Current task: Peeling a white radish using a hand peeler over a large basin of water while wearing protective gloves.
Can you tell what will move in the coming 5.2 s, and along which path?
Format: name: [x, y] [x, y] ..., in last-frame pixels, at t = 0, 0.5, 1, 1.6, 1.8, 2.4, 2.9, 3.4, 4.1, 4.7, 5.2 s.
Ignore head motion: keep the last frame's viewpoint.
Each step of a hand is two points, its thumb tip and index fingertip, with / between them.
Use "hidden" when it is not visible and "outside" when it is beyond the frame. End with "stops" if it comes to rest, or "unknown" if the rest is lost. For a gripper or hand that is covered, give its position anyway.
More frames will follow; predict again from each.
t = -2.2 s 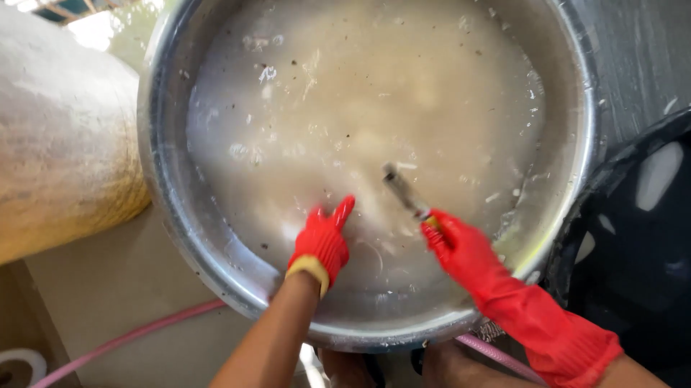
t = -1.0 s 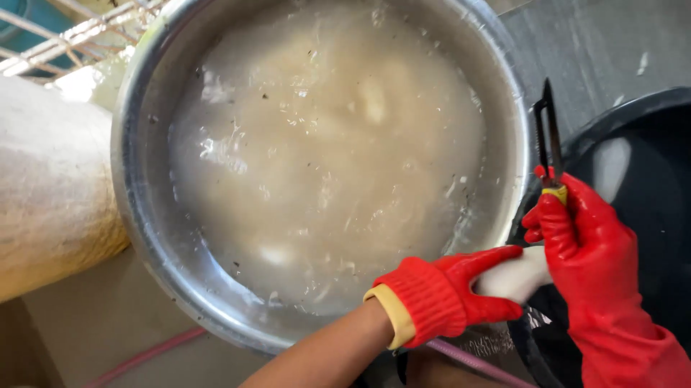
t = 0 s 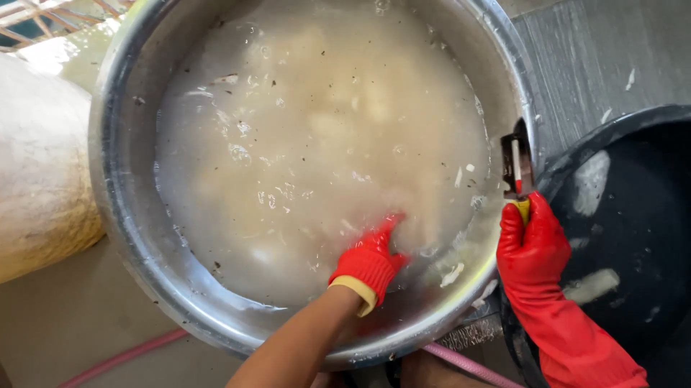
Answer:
yellow-handled peeler: [519, 178] [518, 179] [518, 177] [384, 256] [351, 214] [341, 226] [351, 229] [340, 246] [363, 231] [324, 262] [348, 229]
short white radish: hidden hidden [404, 270] [358, 278] [334, 255] [330, 255] [336, 258] [334, 253] [339, 275] [324, 259] [326, 259]
left hand: [399, 255]/[400, 217] [401, 233]/[398, 210] [392, 308]/[377, 270] [357, 270]/[352, 264] [332, 235]/[343, 234] [314, 247]/[324, 237] [356, 262]/[336, 229] [346, 292]/[335, 262] [352, 288]/[342, 249] [308, 240]/[339, 245] [308, 235]/[337, 249]
right hand: [512, 212]/[536, 197] [508, 211]/[534, 196] [507, 210]/[531, 194] [369, 244]/[373, 240] [363, 238]/[367, 229] [360, 252]/[364, 240] [370, 244]/[374, 238] [371, 252]/[377, 242] [378, 244]/[379, 234] [351, 260]/[351, 258] [347, 257]/[356, 246]

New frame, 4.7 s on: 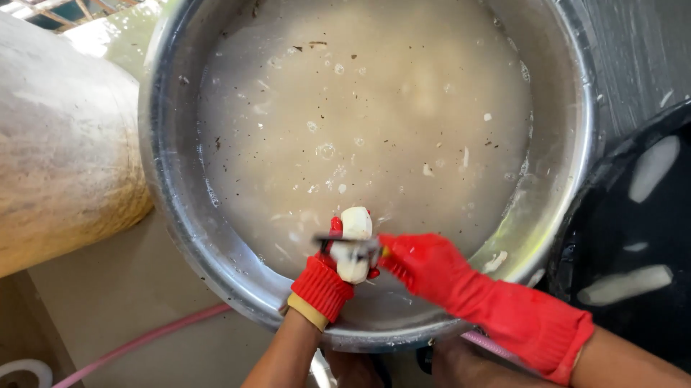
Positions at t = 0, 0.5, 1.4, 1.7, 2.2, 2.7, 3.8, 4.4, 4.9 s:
yellow-handled peeler: [358, 247] [381, 215] [399, 223] [389, 210] [381, 228] [349, 188] outside [331, 227] [315, 245]
short white radish: [354, 245] [357, 245] [358, 242] [344, 231] [350, 235] [326, 159] [318, 150] [239, 96] [324, 149]
left hand: [339, 226]/[369, 232] [340, 221]/[367, 235] [357, 215]/[374, 221] [326, 219]/[349, 227] [353, 217]/[347, 222] [312, 157]/[301, 164] [295, 138]/[301, 154] [331, 189]/[299, 194] [303, 185]/[290, 186]
right hand: [387, 246]/[385, 244] [381, 243]/[389, 233] [382, 224]/[377, 228] [409, 233]/[404, 232] [385, 261]/[389, 235] [346, 247]/[354, 209] outside [344, 331]/[328, 263] [332, 382]/[326, 291]

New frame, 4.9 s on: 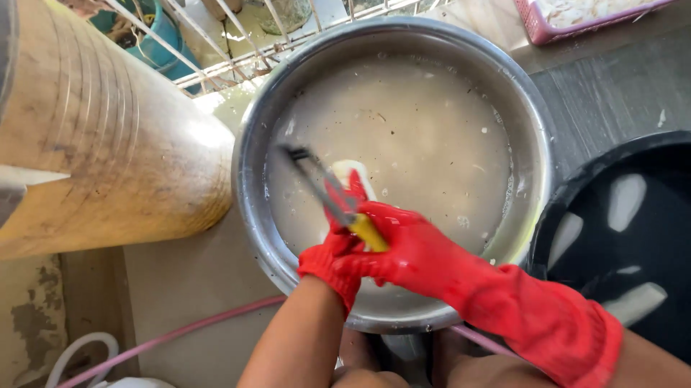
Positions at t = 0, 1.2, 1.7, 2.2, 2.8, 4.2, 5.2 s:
yellow-handled peeler: [335, 199] [246, 274] [290, 256] [236, 315] [323, 234] [402, 224] [361, 250]
short white radish: [350, 180] hidden [306, 206] [330, 189] [323, 163] [356, 250] [364, 263]
left hand: [332, 205]/[322, 206] [308, 230]/[306, 231] [302, 227]/[307, 242] [293, 160]/[298, 167] [319, 174]/[348, 187] [341, 241]/[355, 246] [325, 281]/[329, 270]
right hand: [337, 272]/[340, 237] [332, 278]/[336, 258] [353, 248]/[354, 253] [315, 313]/[294, 265] [354, 286]/[341, 247] [406, 241]/[413, 235] [381, 259]/[383, 248]

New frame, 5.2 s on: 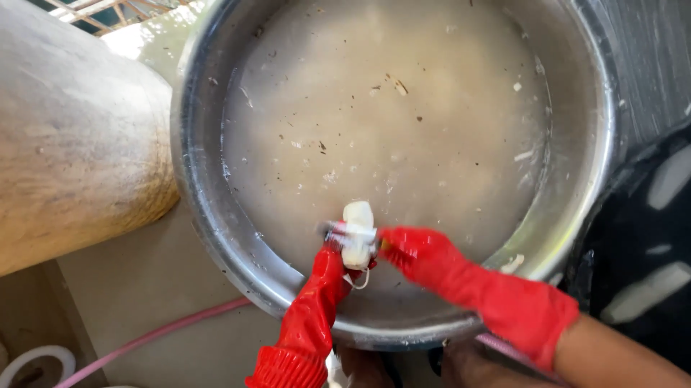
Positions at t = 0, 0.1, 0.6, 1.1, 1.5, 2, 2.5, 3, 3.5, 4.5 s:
yellow-handled peeler: [358, 235] [384, 190] [368, 199] [366, 213] [403, 225] [386, 227] [374, 225] [382, 208] [375, 223] [389, 203]
short white radish: [357, 235] [359, 235] [366, 245] [361, 243] [357, 230] [374, 237] [366, 246] [376, 252] [374, 244] [366, 242]
left hand: [314, 262]/[318, 246] [318, 245]/[327, 235] [359, 215]/[379, 236] [372, 232]/[361, 217] [361, 236]/[342, 205] [375, 238]/[365, 226] [371, 241]/[368, 222] [377, 257]/[379, 229] [389, 260]/[375, 224] [379, 258]/[372, 220]
right hand: [383, 245]/[384, 230] [398, 216]/[402, 201] [382, 219]/[382, 209] [383, 228]/[383, 231] [407, 225]/[400, 233] [398, 232]/[393, 236] [396, 240]/[394, 236] [404, 231]/[407, 221] [402, 237]/[404, 226] [411, 228]/[411, 215]

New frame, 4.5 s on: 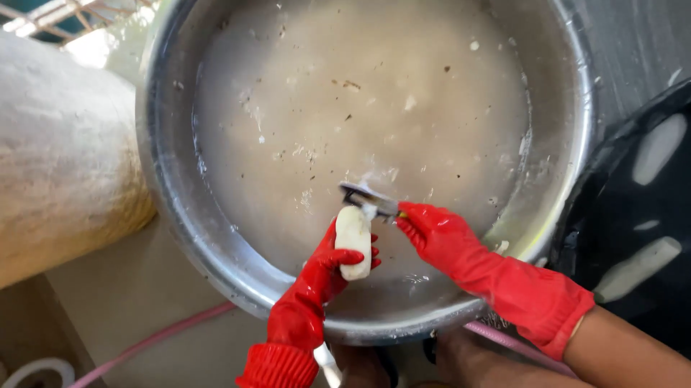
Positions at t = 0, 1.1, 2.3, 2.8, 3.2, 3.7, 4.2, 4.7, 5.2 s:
yellow-handled peeler: [376, 202] [370, 238] [383, 203] [358, 223] [382, 204] [372, 207] [380, 192] [389, 225] [385, 217]
short white radish: [353, 242] [349, 234] [359, 239] [359, 232] [358, 236] [357, 235] [375, 243] [367, 259] [344, 238]
left hand: [365, 258]/[359, 220] [361, 254]/[353, 210] [369, 268]/[357, 228] [348, 255]/[348, 230] [350, 245]/[354, 222] [354, 245]/[350, 222] [380, 279]/[373, 228] [370, 244]/[362, 224] [349, 227]/[335, 211]
right hand: [399, 225]/[398, 212] [391, 251]/[394, 237] [395, 224]/[407, 222] [381, 244]/[384, 230] [396, 228]/[399, 216] [390, 232]/[392, 220] [392, 221]/[395, 214] [393, 228]/[387, 229] [388, 226]/[386, 224]

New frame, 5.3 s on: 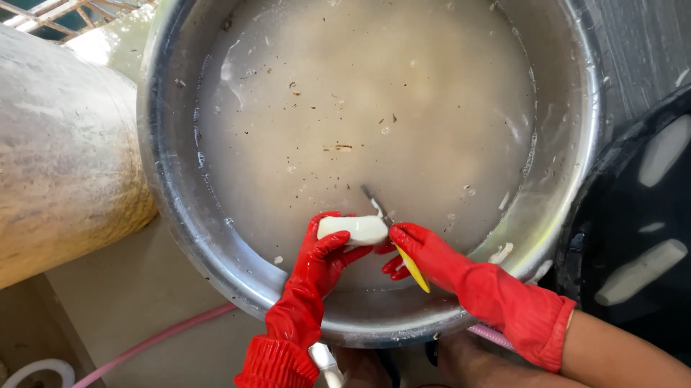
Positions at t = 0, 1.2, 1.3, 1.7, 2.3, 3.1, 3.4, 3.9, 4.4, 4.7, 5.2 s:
yellow-handled peeler: [389, 226] [372, 193] [383, 187] [362, 215] [361, 226] [367, 229] [397, 187] [376, 194] [371, 208] [396, 181] [396, 191]
short white radish: [352, 231] [360, 228] [362, 230] [365, 227] [361, 225] [348, 239] [367, 238] [364, 235] [357, 229] [356, 226] [386, 246]
left hand: [352, 231]/[337, 212] [376, 247]/[357, 227] [379, 248]/[359, 226] [384, 257]/[365, 236] [385, 257]/[373, 238] [365, 253]/[356, 252] [387, 257]/[377, 244] [372, 264]/[372, 241] [359, 252]/[367, 234] [352, 229]/[359, 229] [366, 236]/[376, 228]
right hand: [392, 227]/[387, 227] [392, 223]/[395, 211] [399, 213]/[402, 201] [396, 225]/[395, 215] [394, 234]/[396, 217] [392, 243]/[391, 227] [413, 214]/[417, 199] [402, 224]/[404, 213] [399, 230]/[399, 215] [415, 209]/[416, 200] [401, 196]/[389, 196]

